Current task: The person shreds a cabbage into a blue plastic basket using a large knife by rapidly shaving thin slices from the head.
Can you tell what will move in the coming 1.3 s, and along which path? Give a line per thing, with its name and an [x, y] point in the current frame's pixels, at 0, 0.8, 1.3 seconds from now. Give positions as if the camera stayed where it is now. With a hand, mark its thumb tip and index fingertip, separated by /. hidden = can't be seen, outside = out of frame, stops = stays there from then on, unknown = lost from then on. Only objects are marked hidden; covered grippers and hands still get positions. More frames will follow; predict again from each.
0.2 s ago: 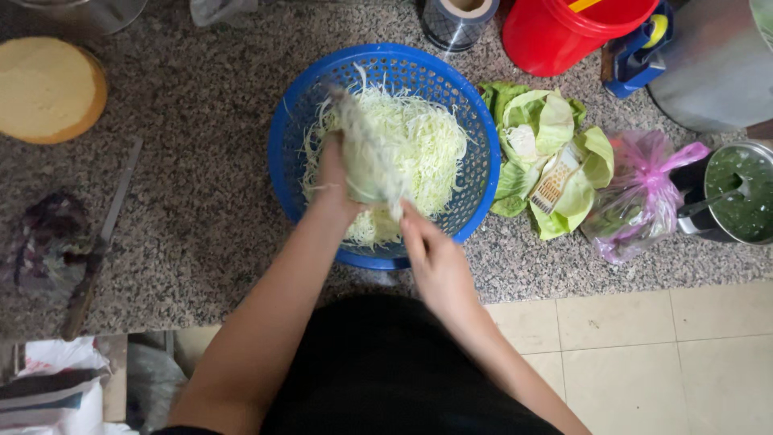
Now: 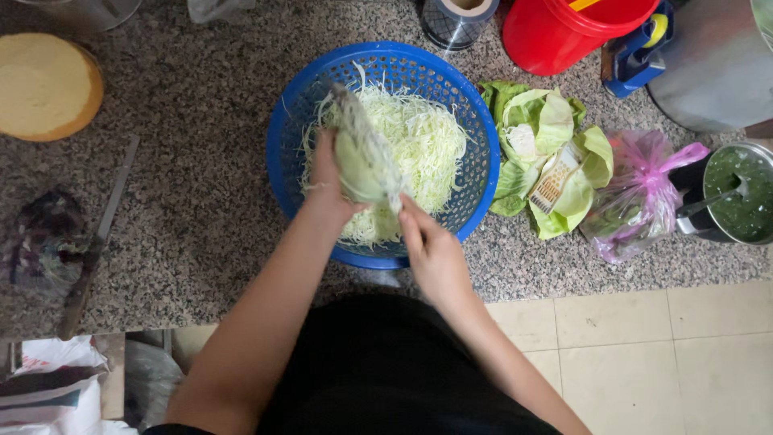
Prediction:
pale green cabbage head: [360, 167] [358, 166] [339, 184]
large shredding knife: [371, 146] [365, 140] [356, 177]
left hand: [327, 128]/[358, 133] [319, 124]/[358, 126] [299, 115]/[344, 109]
right hand: [403, 220]/[403, 200] [398, 215]/[399, 195] [394, 259]/[393, 232]

